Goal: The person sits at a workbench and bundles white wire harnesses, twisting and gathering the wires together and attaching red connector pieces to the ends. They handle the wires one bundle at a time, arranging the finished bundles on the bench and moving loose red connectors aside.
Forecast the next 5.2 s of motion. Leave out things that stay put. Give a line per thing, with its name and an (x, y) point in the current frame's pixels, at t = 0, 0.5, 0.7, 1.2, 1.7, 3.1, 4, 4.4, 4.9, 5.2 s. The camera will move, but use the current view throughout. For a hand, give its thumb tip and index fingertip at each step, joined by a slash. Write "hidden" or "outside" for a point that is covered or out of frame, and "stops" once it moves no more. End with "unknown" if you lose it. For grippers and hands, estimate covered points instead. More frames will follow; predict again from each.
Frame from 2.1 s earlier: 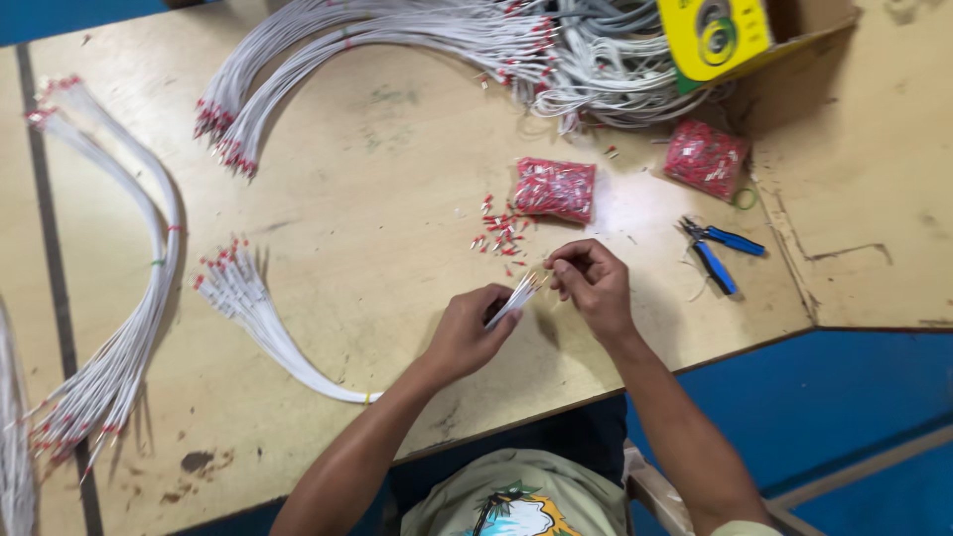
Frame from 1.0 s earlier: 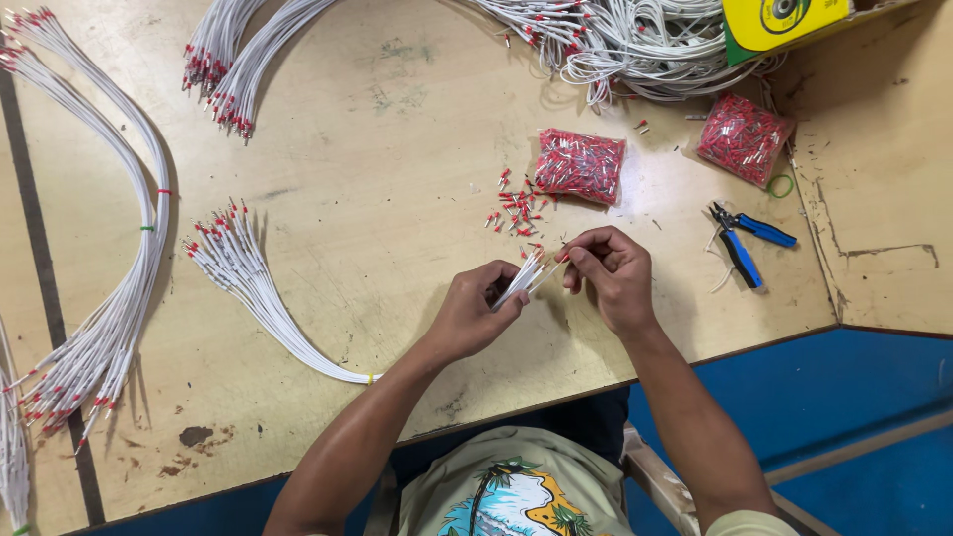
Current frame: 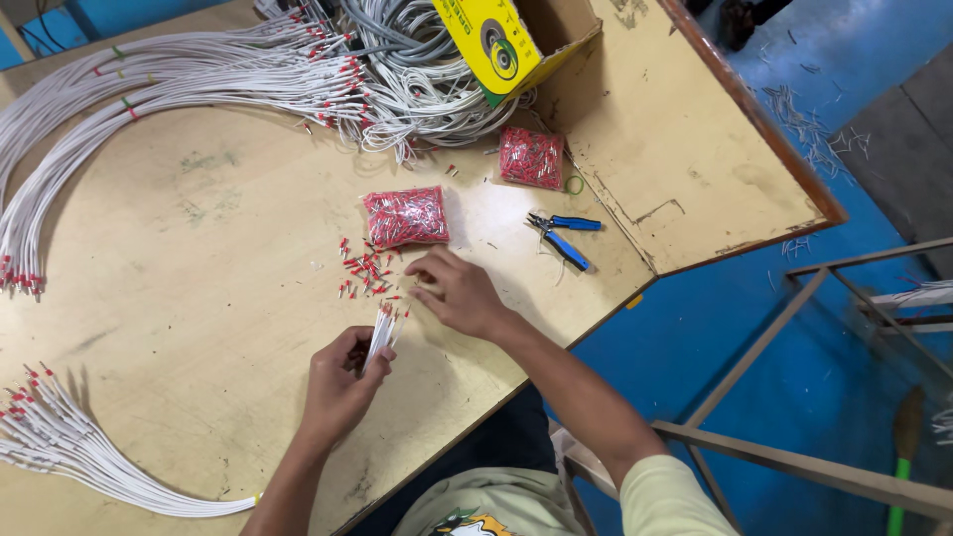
white wire bundle with red tips and yellow tie: (255, 502) (230, 502) (236, 503) (249, 500) stops
left hand: (387, 352)/(388, 341) (391, 343)/(390, 339) (399, 342)/(400, 338) (404, 345)/(403, 339) (407, 347)/(406, 334) (401, 345)/(395, 340) (398, 339)/(395, 332) stops
right hand: (411, 292)/(412, 274) (416, 273)/(418, 264) (420, 286)/(421, 273) (412, 299)/(414, 290) (432, 281)/(428, 277) (419, 295)/(416, 287) (404, 274)/(411, 271) (416, 279)/(414, 271) (431, 292)/(422, 292) (430, 295)/(420, 293)

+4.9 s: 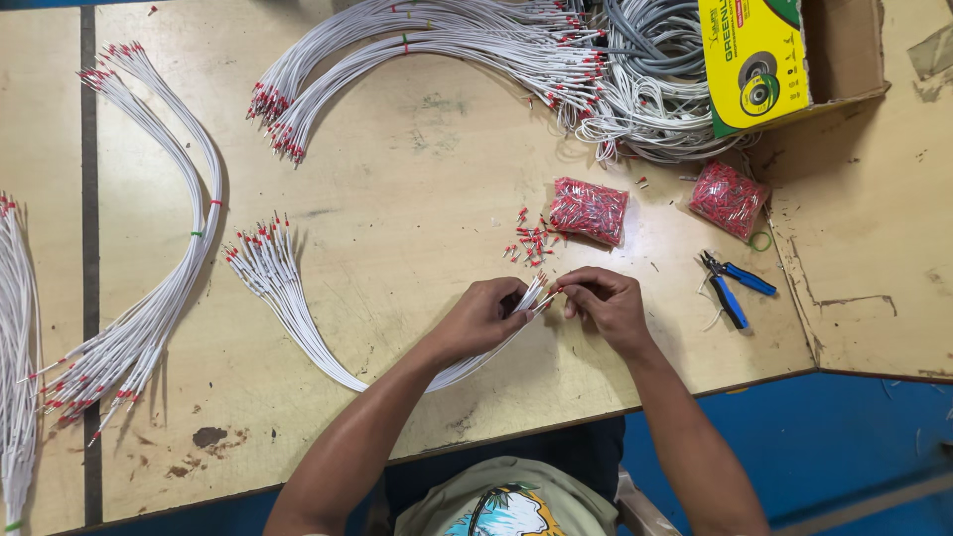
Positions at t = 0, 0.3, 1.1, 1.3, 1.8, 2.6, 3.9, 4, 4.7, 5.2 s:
right hand: (568, 286)/(560, 282) (566, 289)/(558, 283) (554, 260)/(559, 251) (553, 260)/(558, 257) (570, 277)/(569, 271) (570, 280)/(568, 275) (569, 267)/(573, 269) (573, 275)/(574, 268) (555, 287)/(554, 282) (548, 293)/(546, 289)

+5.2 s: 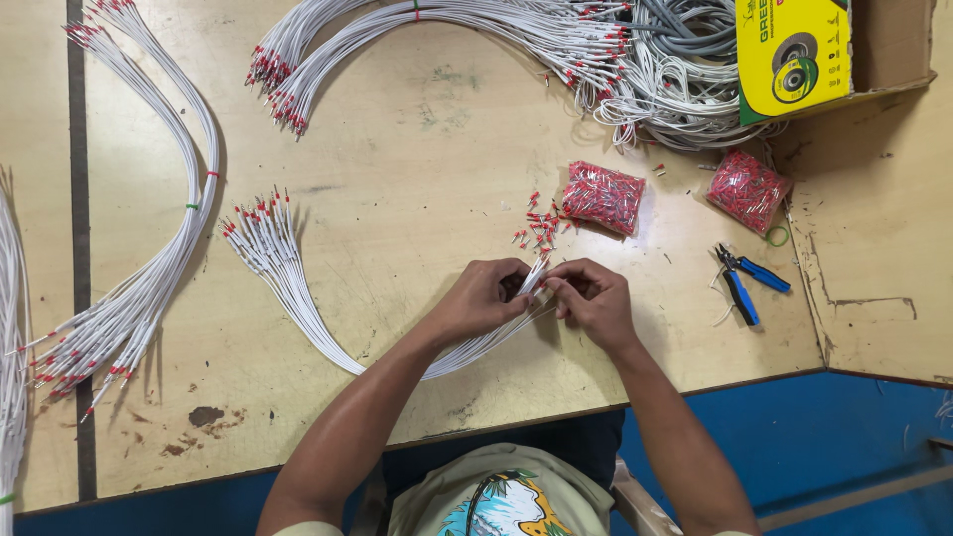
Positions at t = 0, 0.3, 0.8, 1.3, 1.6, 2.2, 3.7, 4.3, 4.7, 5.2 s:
right hand: (555, 281)/(552, 277) (573, 255)/(577, 249) (570, 235)/(575, 229) (571, 261)/(568, 254) (573, 260)/(571, 255) (567, 267)/(565, 260) (565, 258)/(569, 256) (562, 275)/(555, 268) (554, 283)/(555, 276) (545, 254)/(551, 249)

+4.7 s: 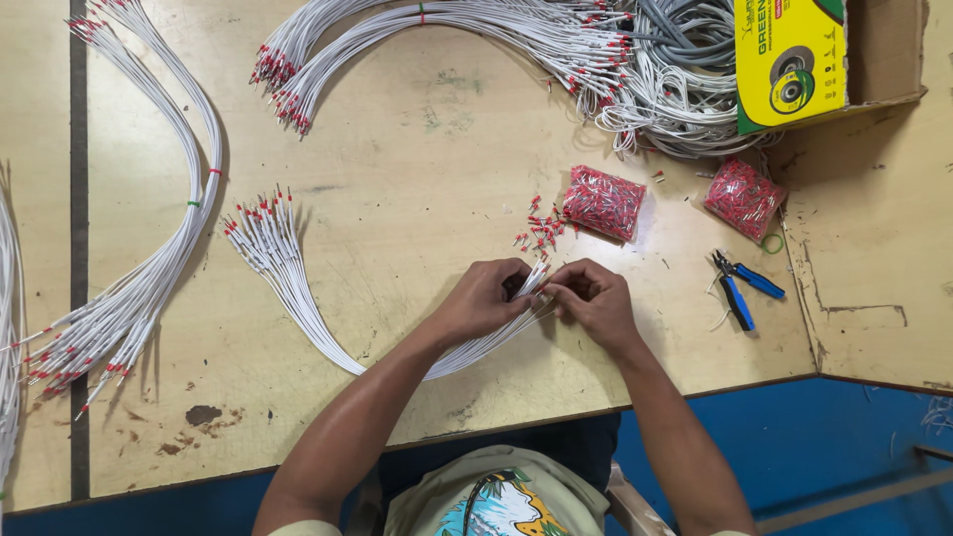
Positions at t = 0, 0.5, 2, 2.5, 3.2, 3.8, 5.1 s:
right hand: (553, 287)/(554, 280) (544, 257)/(551, 253) (575, 252)/(574, 250) (552, 242)/(562, 245) (561, 245)/(568, 245) (565, 264)/(558, 256) (574, 244)/(583, 233)

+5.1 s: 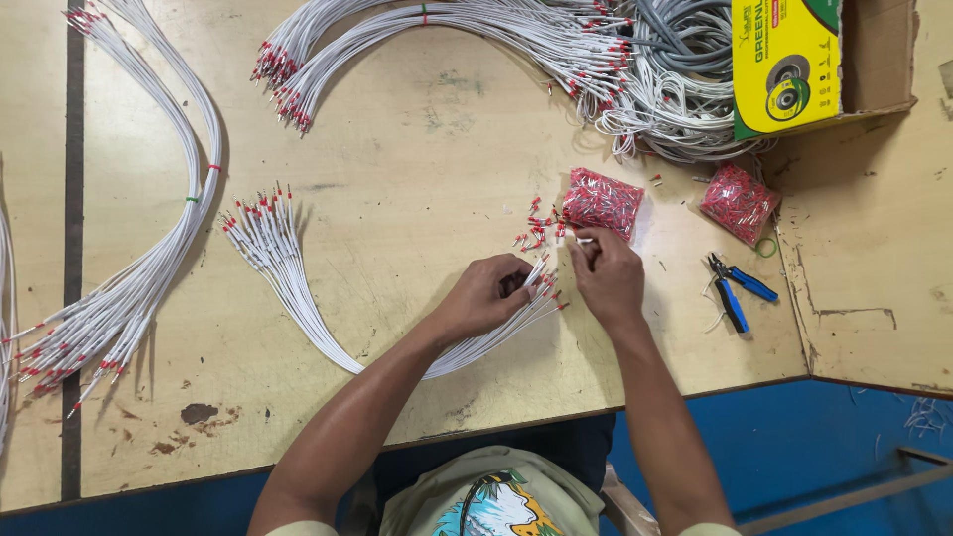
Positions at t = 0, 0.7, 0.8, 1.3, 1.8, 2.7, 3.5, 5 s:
left hand: (535, 291)/(529, 280) (532, 292)/(531, 280) (533, 294)/(532, 281) (533, 296)/(529, 283) (532, 293)/(530, 282) (529, 291)/(527, 279) (526, 290)/(523, 278) (514, 290)/(513, 281)
right hand: (571, 246)/(581, 235) (575, 245)/(582, 248) (576, 249)/(582, 250) (564, 264)/(557, 257) (561, 268)/(554, 261) (589, 335)/(547, 329) (568, 457)/(538, 509) (547, 239)/(556, 239)

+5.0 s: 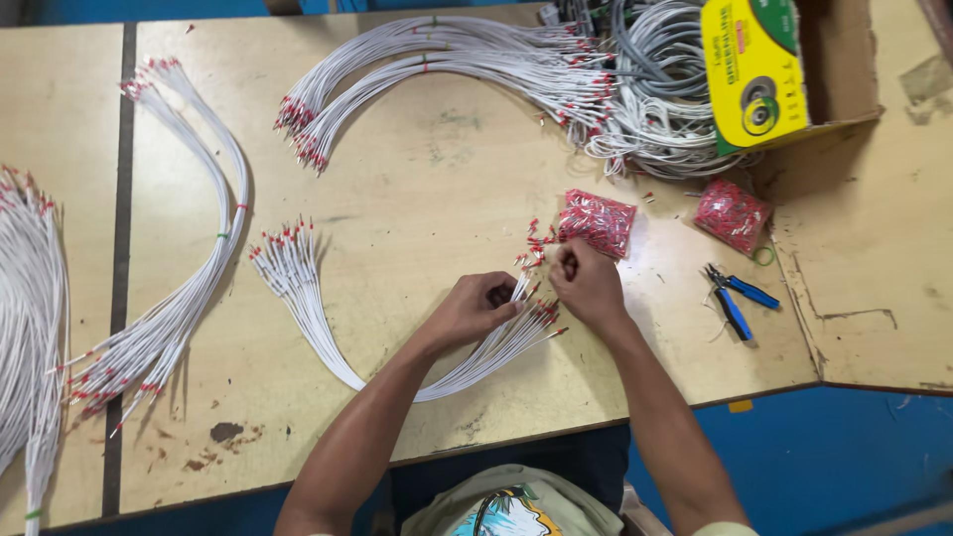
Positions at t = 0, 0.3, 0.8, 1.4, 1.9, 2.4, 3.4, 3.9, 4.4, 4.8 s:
right hand: (549, 258)/(558, 258) (555, 279)/(556, 273) (555, 279)/(550, 274) (550, 285)/(548, 278) (545, 273)/(549, 263) (548, 272)/(554, 267) (542, 297)/(541, 296) (545, 266)/(552, 261) (551, 264)/(556, 259) (538, 273)/(539, 260)

